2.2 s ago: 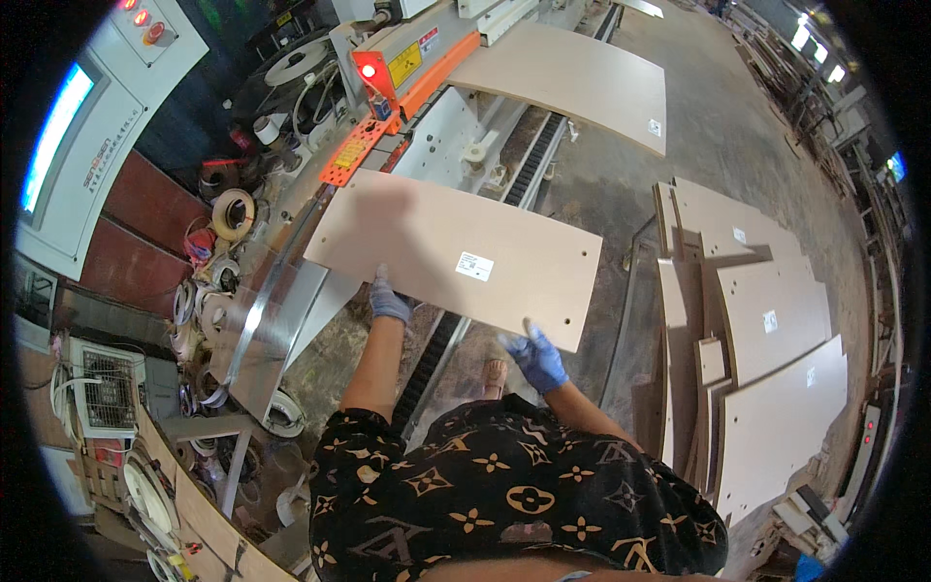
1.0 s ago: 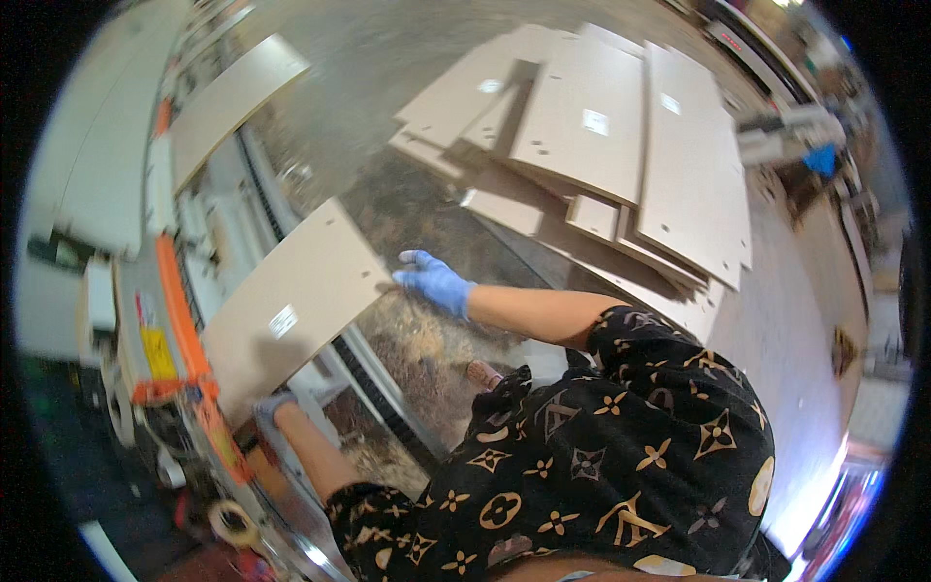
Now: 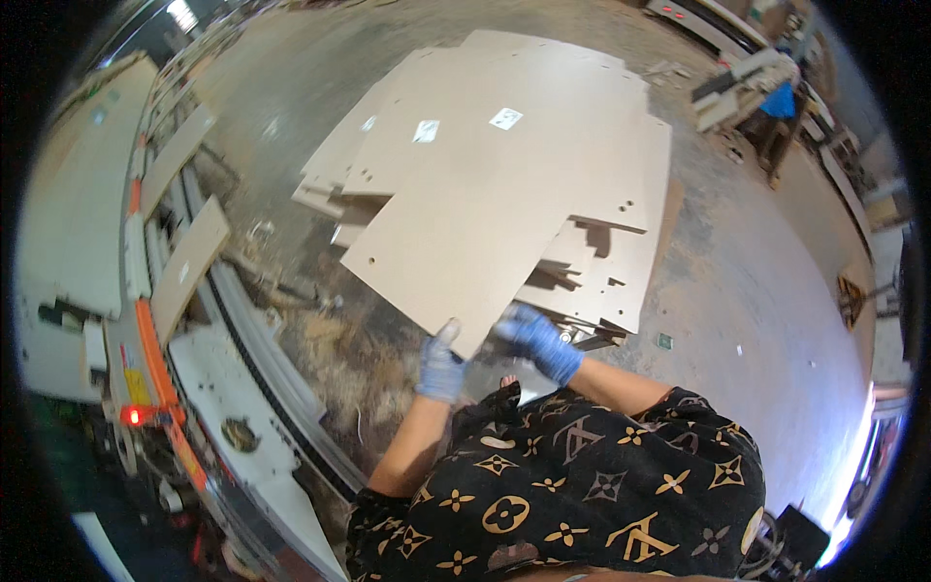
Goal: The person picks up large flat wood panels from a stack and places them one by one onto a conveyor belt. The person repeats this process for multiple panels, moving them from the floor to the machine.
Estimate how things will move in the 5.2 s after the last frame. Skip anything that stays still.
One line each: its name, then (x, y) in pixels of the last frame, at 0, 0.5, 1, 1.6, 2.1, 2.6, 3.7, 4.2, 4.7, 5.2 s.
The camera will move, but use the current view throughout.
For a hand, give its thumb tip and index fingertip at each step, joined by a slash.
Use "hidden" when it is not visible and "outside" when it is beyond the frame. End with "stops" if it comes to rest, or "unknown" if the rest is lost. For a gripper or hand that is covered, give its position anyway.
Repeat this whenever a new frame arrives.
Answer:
long beige wood panel with small corner notch: (477, 196) (383, 368) (324, 421) (310, 418) (283, 381) (246, 294) (176, 228) stops
square beige wood panel with drilled holes: (407, 128) (407, 128) (407, 128) (407, 128) (407, 128) (407, 128) (484, 240) (403, 421) (320, 529) (290, 524)
left hand: (449, 322)/(456, 308) (296, 534)/(294, 508) (285, 538)/(286, 518) (264, 508)/(268, 496) (239, 476)/(244, 463) (206, 411)/(212, 406) (449, 373)/(444, 348) (380, 522)/(385, 511) outside outside/(359, 572)
right hand: (503, 319)/(500, 307) (511, 312)/(497, 308) (375, 414)/(371, 409) (359, 419)/(361, 422) (318, 376)/(321, 378) (325, 316)/(319, 310) (647, 245)/(654, 240) (568, 295)/(575, 306) (431, 421)/(434, 423) (382, 469)/(388, 458)

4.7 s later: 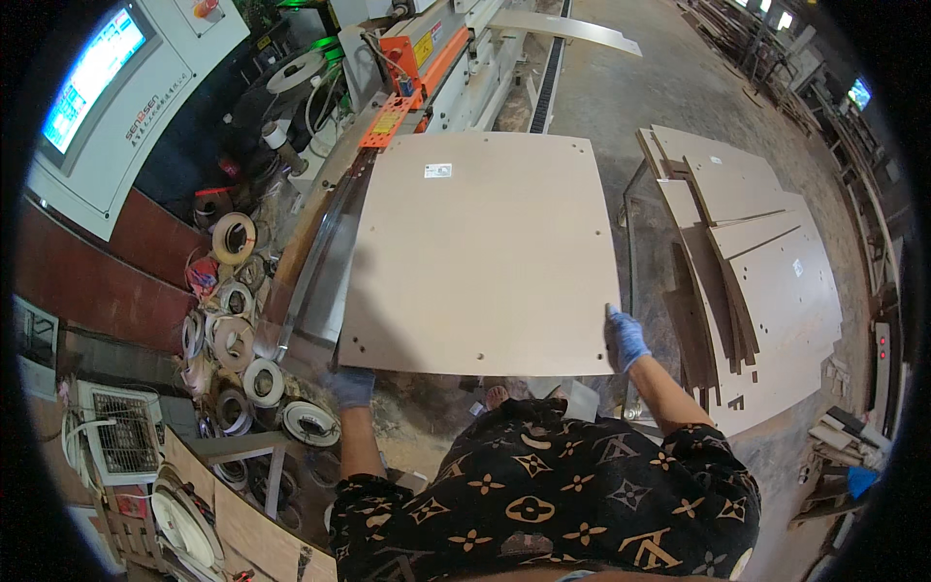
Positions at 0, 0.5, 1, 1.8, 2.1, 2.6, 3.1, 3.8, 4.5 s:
square beige wood panel with drilled holes: (480, 247) (450, 224) (489, 165) outside stops
narrow beige wood panel with drilled holes: hidden hidden (777, 260) (793, 260) (786, 266) (714, 281) (669, 254) (532, 161) (488, 150)
left hand: (320, 355)/(348, 335) (355, 339)/(377, 324) (371, 322)/(394, 310) (598, 254)/(595, 243) (692, 319)/(687, 303) (591, 278)/(601, 274) (561, 252)/(565, 249) (412, 191)/(414, 195) (419, 170)/(418, 173)
right hand: (607, 307)/(600, 313) (537, 289)/(544, 291) (544, 210)/(544, 219) (749, 321)/(768, 312) (724, 320)/(740, 307) (781, 328)/(787, 325) (768, 349)/(770, 353) (660, 213)/(660, 213) (578, 189)/(579, 196)

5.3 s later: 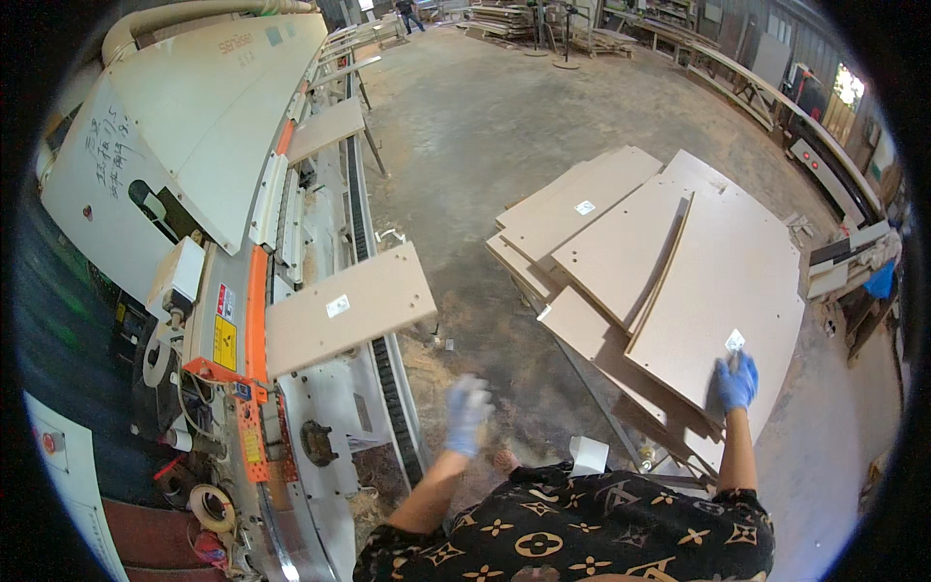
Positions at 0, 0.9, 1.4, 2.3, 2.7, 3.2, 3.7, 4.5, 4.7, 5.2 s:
rectangular beige wood panel: (720, 298) (688, 343) (634, 456) (397, 523) (373, 452) (388, 347) (418, 282) stops
rectangular beige wood panel with raw edge: hidden hidden (728, 315) (728, 315) (728, 315) (728, 315) (712, 287) (641, 423) (597, 467) (513, 565)
left hand: (476, 392)/(471, 380) (648, 438)/(643, 433) (510, 570)/(515, 557) (343, 545)/(346, 532) (312, 496)/(319, 481) (341, 415)/(341, 411) (658, 382)/(645, 370) (473, 525)/(492, 522) (438, 569)/(453, 560) outside/(378, 577)
right hand: (716, 359)/(735, 349) (734, 419)/(745, 400) (738, 358)/(737, 351) (522, 472)/(517, 464) (494, 411)/(483, 415) (620, 379)/(624, 359) (688, 421)/(699, 398) (737, 367)/(742, 351) (722, 377)/(720, 375) (643, 409)/(643, 414)

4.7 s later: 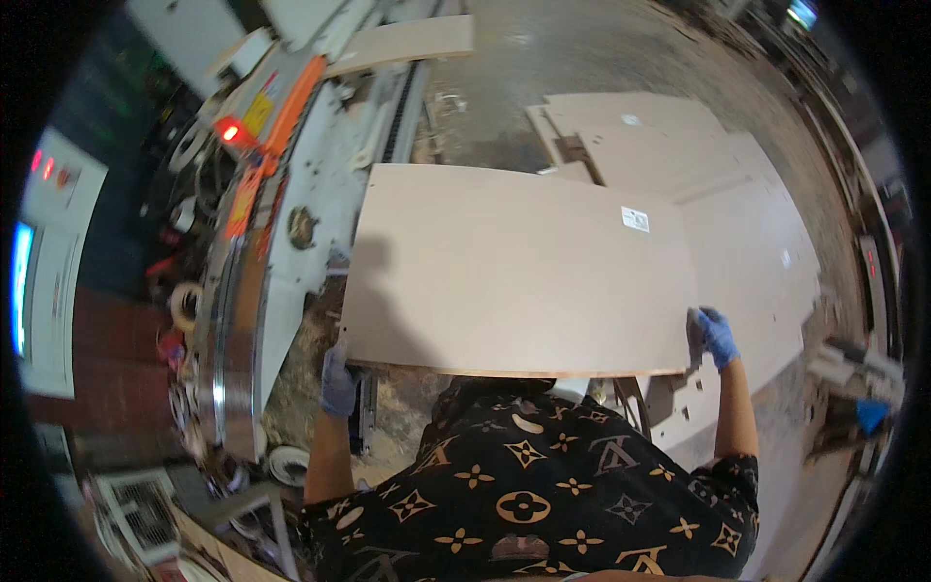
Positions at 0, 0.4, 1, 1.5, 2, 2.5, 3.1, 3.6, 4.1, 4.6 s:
rectangular beige wood panel with raw edge: (524, 269) (421, 286) (348, 268) (359, 200) (410, 15) stops
rectangular beige wood panel with raw edge: (749, 262) (749, 262) (749, 262) (749, 262) (721, 244) (721, 244) (724, 227) (579, 270) (469, 286) (357, 268)
left hand: (337, 340)/(357, 341) (278, 365)/(289, 351) (274, 316)/(285, 312) (274, 246)/(291, 241) (411, 194)/(408, 188) (630, 263)/(629, 261) (621, 247)/(619, 253) (396, 289)/(412, 302) (307, 347)/(318, 337) (283, 307)/(286, 310)
right hand: (695, 313)/(694, 315) (602, 284)/(601, 293) (459, 284)/(460, 281) (458, 205)/(452, 209) (666, 268)/(682, 260) (664, 315)/(683, 307) (660, 307)/(674, 295) (728, 321)/(745, 311) (679, 296)/(679, 299) (495, 262)/(501, 255)

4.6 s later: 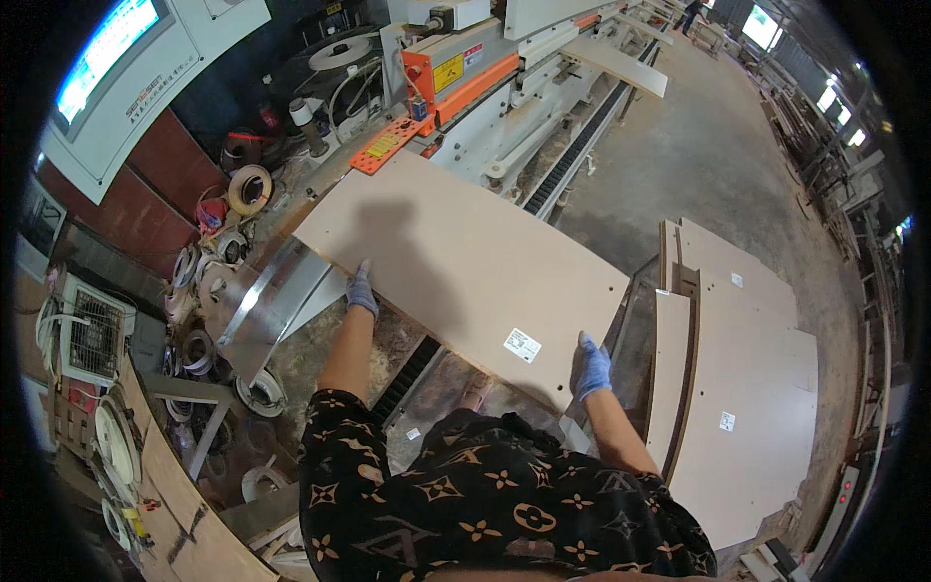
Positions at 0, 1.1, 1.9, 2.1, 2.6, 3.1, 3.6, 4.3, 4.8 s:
rectangular beige wood panel with raw edge: (458, 269) (613, 106) stops
large L-shaped beige wood panel: (749, 422) (761, 392) (750, 407) (744, 406) (631, 414) (494, 399) (434, 364) (424, 316) (491, 258)
left hand: (363, 259)/(360, 262) (552, 251)/(551, 247) (655, 440)/(650, 434) (643, 434)/(638, 427) (448, 415)/(450, 406) (311, 419)/(316, 409) (262, 382)/(279, 376) (286, 330)/(302, 323) (323, 257)/(344, 257)
right hand: (582, 336)/(587, 332) (701, 455)/(712, 460) (633, 458)/(631, 456) (635, 479)/(631, 472) (673, 536)/(665, 521) (596, 531)/(594, 517) (506, 513)/(501, 498) (442, 467)/(432, 457) (494, 375)/(485, 374)

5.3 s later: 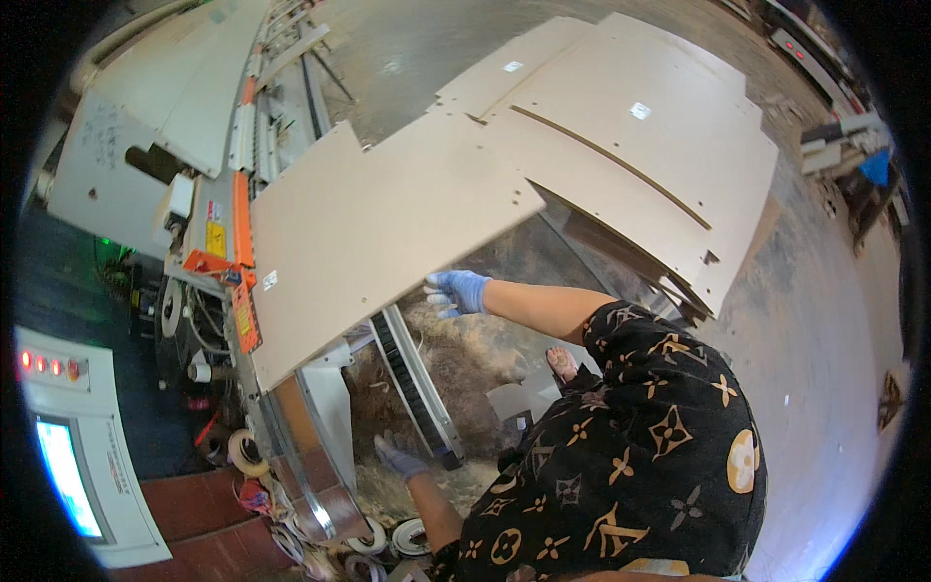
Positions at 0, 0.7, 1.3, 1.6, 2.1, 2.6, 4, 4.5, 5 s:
large L-shaped beige wood panel: (371, 233) (319, 116) (319, 116) (319, 116) (319, 116) (319, 116) (319, 116) (319, 116) hidden
large square beige wood panel: (633, 124) (647, 110) (651, 176) (642, 207) (492, 368) (375, 417) (328, 219) (340, 158) (340, 158)
large beige wood panel with small cutout: hidden hidden (663, 62) (663, 62) (663, 62) (663, 62) (634, 131) (622, 136) (583, 193)
left hand: (374, 437)/(376, 434) (461, 367)/(450, 358) (584, 279)/(584, 276) (568, 337)/(563, 331) (432, 500)/(436, 487) (379, 480)/(382, 466) (338, 333)/(315, 337) (566, 262)/(555, 249) (539, 333)/(538, 330)
right hand: (432, 273)/(429, 280) (691, 208)/(697, 202) (696, 211)/(699, 200) (747, 223)/(743, 233) (647, 272)/(642, 281) (502, 357)/(496, 364) (667, 268)/(660, 270) (657, 254)/(645, 264) (695, 241)/(675, 245)

